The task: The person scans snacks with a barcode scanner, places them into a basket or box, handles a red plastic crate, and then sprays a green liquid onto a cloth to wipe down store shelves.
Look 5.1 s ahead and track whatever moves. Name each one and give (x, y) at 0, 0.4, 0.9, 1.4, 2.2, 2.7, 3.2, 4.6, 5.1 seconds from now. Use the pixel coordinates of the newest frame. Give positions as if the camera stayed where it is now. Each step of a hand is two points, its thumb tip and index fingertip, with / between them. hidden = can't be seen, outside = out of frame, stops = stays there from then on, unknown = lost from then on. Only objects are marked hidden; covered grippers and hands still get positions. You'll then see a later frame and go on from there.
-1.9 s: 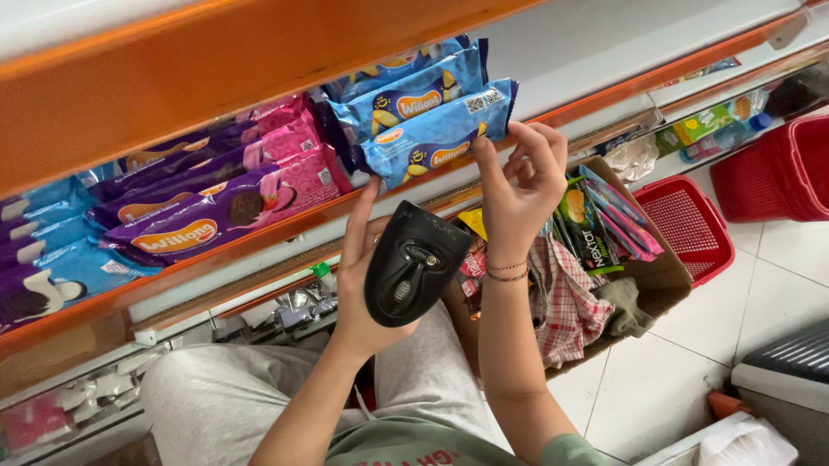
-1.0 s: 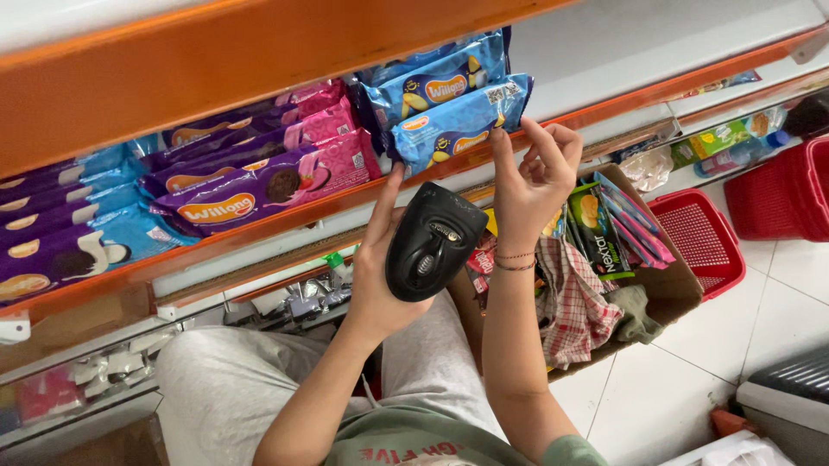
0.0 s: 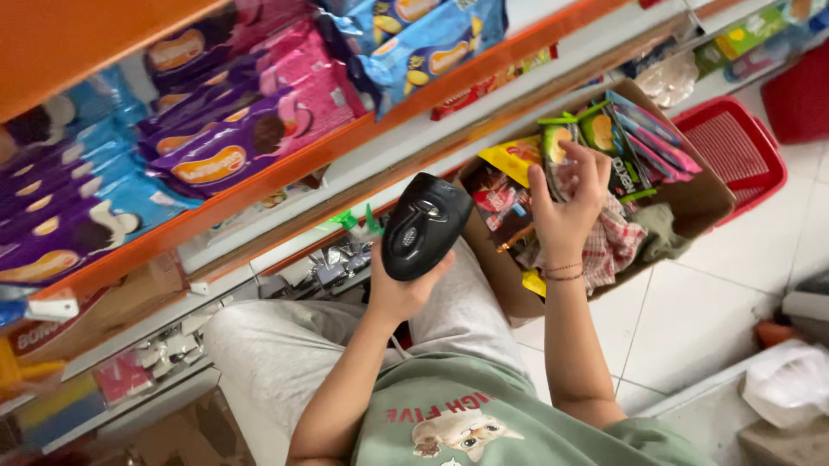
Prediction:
black barcode scanner: (424, 227) (488, 259) (576, 260) (632, 291) (632, 280) (655, 278) stops
red and white plaid cloth: (609, 243) (585, 228) (653, 297) (665, 310) (655, 248) (656, 231) (685, 243) stops
left hand: (452, 255)/(444, 238) (487, 279)/(483, 271) (549, 293)/(539, 271) (588, 293)/(610, 266) (568, 312)/(586, 287) (553, 304)/(574, 289) (532, 303)/(545, 284) (522, 292)/(536, 264) (526, 288)/(543, 256)
right hand: (534, 168)/(560, 147) (569, 261)/(611, 227) (668, 325)/(677, 298) (672, 337)/(679, 319) (656, 259)/(662, 243) (661, 267)/(684, 231) (612, 275)/(629, 256) (548, 240)/(559, 239) (545, 242)/(555, 236)

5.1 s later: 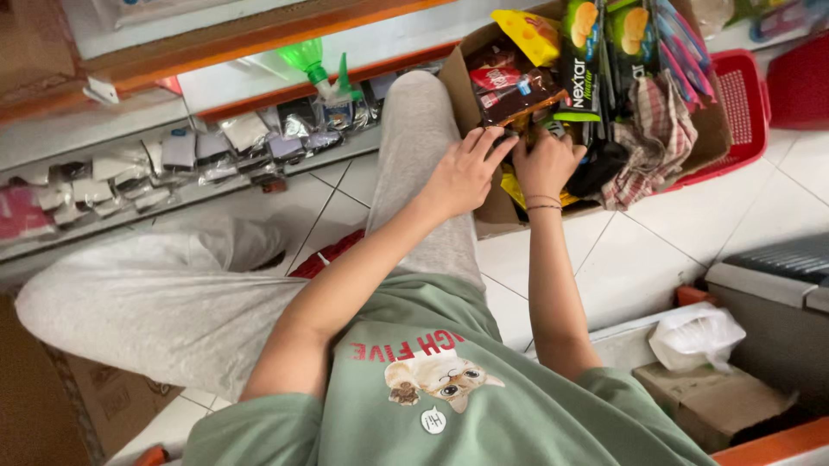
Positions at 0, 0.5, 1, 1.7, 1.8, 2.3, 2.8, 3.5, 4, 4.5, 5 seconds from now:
red Bintang crate: (330, 256) (330, 256) (330, 256) (389, 283) (389, 284) (392, 284) (382, 272) (363, 236) (376, 274) (361, 280) (341, 296)
left hand: (486, 176)/(513, 136) (480, 183)/(502, 144) (461, 188)/(483, 150) (368, 263)/(389, 239) (367, 275)/(391, 250) (382, 283)/(389, 250) (360, 257)/(368, 226) (305, 230)/(313, 200) (311, 262)/(321, 232) (315, 247)/(334, 225) (303, 253)/(314, 233)
right hand: (520, 139)/(534, 133) (547, 162)/(556, 145) (550, 183)/(561, 158) (521, 193)/(542, 166) (517, 195)/(539, 167) (520, 195)/(540, 169) (522, 192)/(540, 167) (454, 246)/(472, 218) (387, 312)/(398, 313) (372, 328)/(377, 329) (352, 331)/(357, 331)

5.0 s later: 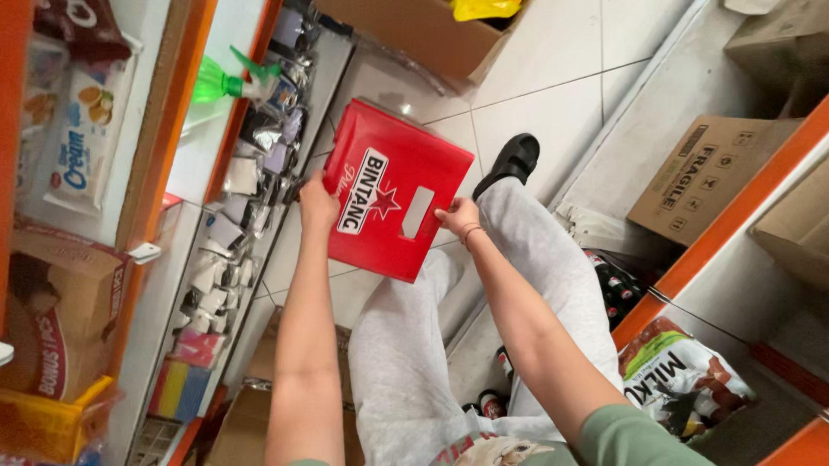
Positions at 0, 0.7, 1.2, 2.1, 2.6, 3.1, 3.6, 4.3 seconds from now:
red Bintang crate: (395, 192) (538, 375) hidden hidden hidden outside outside outside
left hand: (335, 191)/(326, 168) (402, 361)/(380, 357) unknown
right hand: (433, 208)/(438, 204) (610, 242)/(593, 239) outside unknown

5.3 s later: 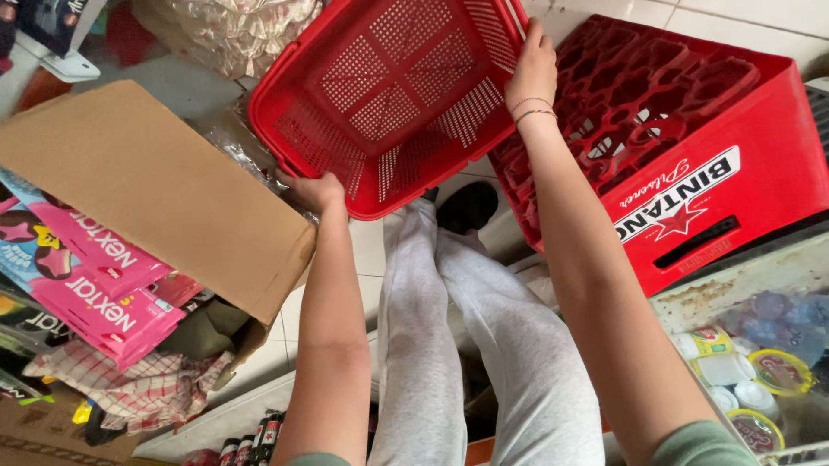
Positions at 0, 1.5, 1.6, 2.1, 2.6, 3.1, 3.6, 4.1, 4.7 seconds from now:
red Bintang crate: (661, 162) (661, 162) (661, 162) (661, 162) (661, 162) (438, 251) (442, 249) (434, 270) (394, 264)
red plastic basket: (392, 93) (360, 379) (396, 350) (528, 221) (508, 245) outside stops
left hand: (326, 173)/(274, 171) (152, 354)/(116, 323) (175, 323)/(157, 300) (331, 206)/(321, 186) (356, 191)/(341, 167) (348, 259)/(341, 229) (368, 286)/(364, 252) (347, 305)/(344, 278) (284, 304)/(288, 276)
right hand: (522, 74)/(538, 12) (607, 289)/(610, 274) (590, 274)/(602, 262) (428, 227)/(476, 203) (445, 179)/(497, 157) (480, 272)/(518, 267) (479, 294)/(514, 288) (454, 309)/(471, 298) (418, 313)/(444, 298)

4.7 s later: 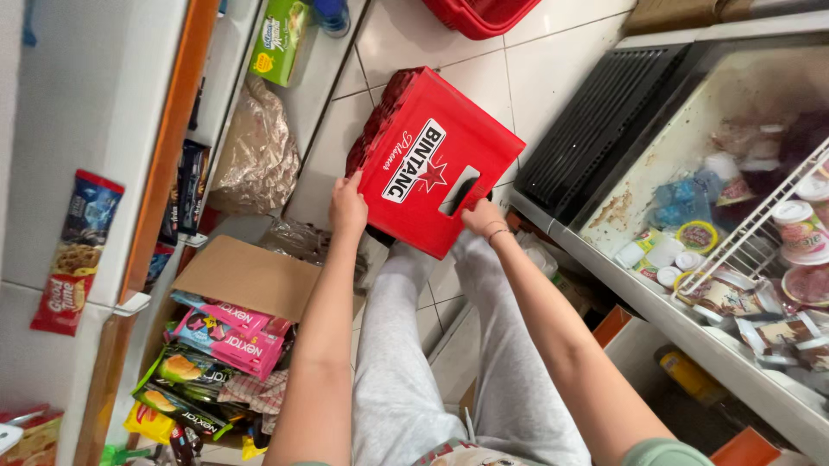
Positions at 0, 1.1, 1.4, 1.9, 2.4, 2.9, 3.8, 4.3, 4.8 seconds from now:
red Bintang crate: (434, 162) (383, 180) (388, 188) (364, 195) (356, 206) (353, 237) (424, 239) stops
red plastic basket: (482, 13) (482, 13) (482, 13) (482, 13) outside outside outside outside outside
stack of red plastic baskets: (425, 7) (425, 7) (425, 7) (405, 4) outside (398, 56) hidden hidden hidden
left hand: (359, 193)/(360, 170) (349, 217)/(335, 190) (351, 212)/(343, 193) (340, 209)/(341, 207) (336, 225)/(339, 229) (327, 231)/(340, 227) (269, 116)/(268, 95) (412, 23)/outside outside
right hand: (461, 205)/(481, 199) (383, 141)/(357, 127) (381, 148)/(375, 142) (287, 49)/(268, 37) (442, 5)/outside (457, 62)/(481, 62) (500, 30)/(507, 23) (509, 22)/(515, 11) (521, 0)/outside

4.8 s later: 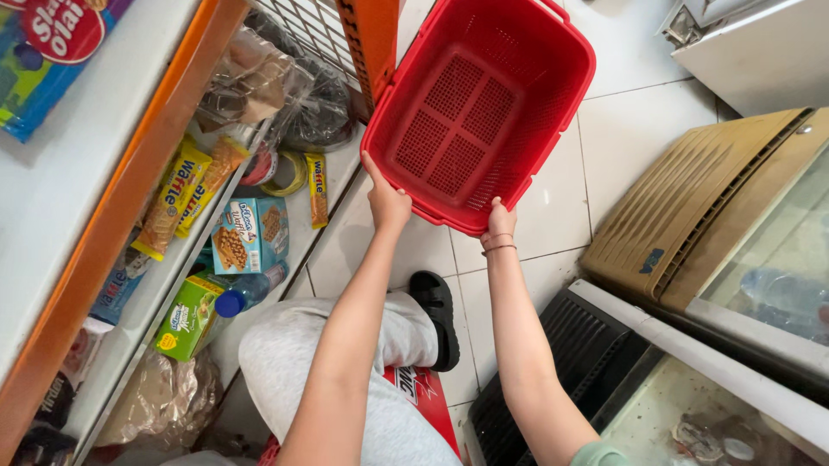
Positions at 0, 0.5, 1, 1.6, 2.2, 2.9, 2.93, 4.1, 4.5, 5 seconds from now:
red plastic basket: (479, 110) (476, 105) (514, 168) (514, 168) (514, 168) hidden hidden hidden hidden hidden
left hand: (398, 192)/(359, 152) (378, 233)/(329, 187) outside outside outside outside outside outside outside outside
right hand: (497, 196)/(502, 184) (492, 209)/(520, 206) (406, 351)/(404, 314) outside outside outside outside outside outside outside

